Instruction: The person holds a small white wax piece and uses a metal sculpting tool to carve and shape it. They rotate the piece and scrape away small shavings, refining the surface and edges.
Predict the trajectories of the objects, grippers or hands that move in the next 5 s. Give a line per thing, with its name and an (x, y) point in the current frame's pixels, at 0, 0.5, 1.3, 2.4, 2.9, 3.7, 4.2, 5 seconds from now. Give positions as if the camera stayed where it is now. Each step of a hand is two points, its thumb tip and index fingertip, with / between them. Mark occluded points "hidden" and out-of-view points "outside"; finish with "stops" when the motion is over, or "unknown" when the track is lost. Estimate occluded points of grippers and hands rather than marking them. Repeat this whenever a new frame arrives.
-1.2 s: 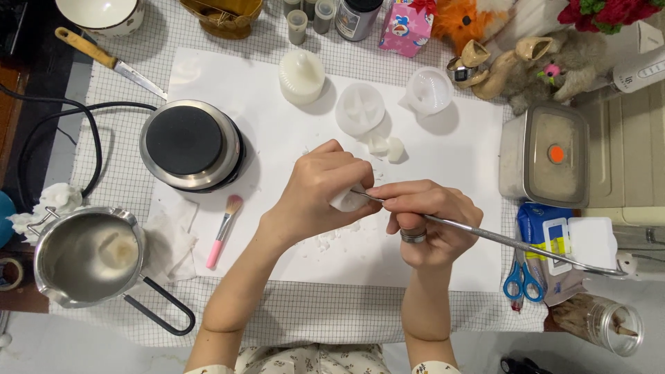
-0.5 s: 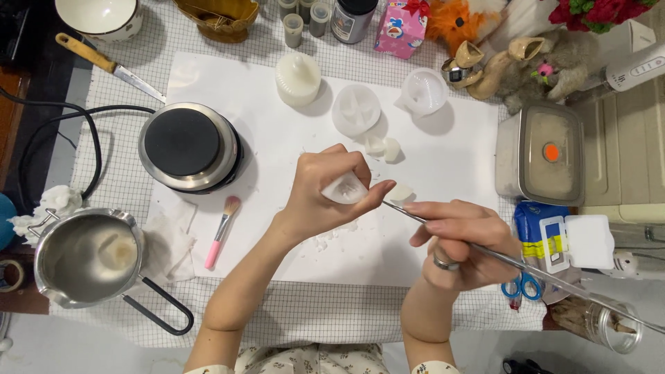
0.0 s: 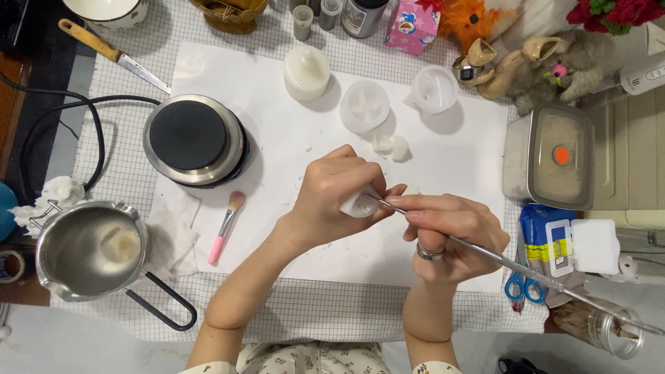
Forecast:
small white wax piece: (361, 204) (363, 207) (357, 212) (361, 215) (364, 215) (363, 227) (361, 210) (347, 186)
long metal sculpting tool: (505, 262) (509, 206) (511, 270) (525, 225) (513, 258) (507, 217) (521, 195) (529, 212)
left hand: (396, 186)/(374, 201) (389, 203)/(377, 207) (388, 202)/(374, 210) (391, 219)/(371, 220) (392, 214)/(378, 216) (391, 230)/(370, 232) (400, 223)/(378, 222) (398, 194)/(397, 186)
right hand: (420, 241)/(408, 219) (429, 213)/(405, 208) (423, 256)/(405, 232) (453, 239)/(420, 224) (443, 258)/(423, 234) (429, 242)/(400, 226) (472, 224)/(432, 221) (461, 199)/(438, 199)

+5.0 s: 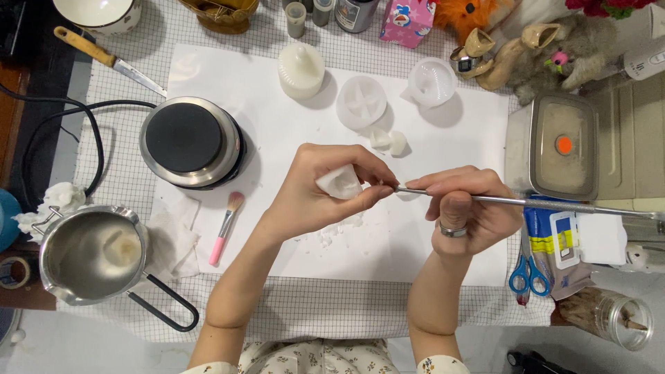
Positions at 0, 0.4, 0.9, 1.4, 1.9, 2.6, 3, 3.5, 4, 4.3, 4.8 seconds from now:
small white wax piece: (340, 183) (321, 163) (345, 188) (356, 198) (359, 186) (359, 201) (358, 208) (351, 205) (352, 204) (352, 207) (354, 201)
long metal sculpting tool: (525, 204) (505, 204) (514, 243) (507, 266) (515, 267) (506, 275) (512, 254) (452, 266) (484, 280) (498, 282) (479, 280)
left hand: (391, 190)/(390, 182) (379, 170)/(374, 156) (398, 202)/(381, 188) (392, 249)/(391, 192) (405, 218)/(383, 164) (390, 203)/(372, 190) (379, 206)/(369, 196) (390, 202)/(364, 197) (387, 186)/(362, 185) (389, 191)/(364, 191) (382, 178)/(362, 184)
right hand: (455, 193)/(434, 194) (439, 189)/(422, 180) (440, 231)/(448, 216) (443, 243)/(440, 224) (451, 239)/(448, 218) (440, 245)/(440, 229) (446, 230)/(441, 226) (411, 264)/(409, 240) (430, 258)/(431, 242) (439, 274)/(440, 243) (414, 241)/(422, 237)

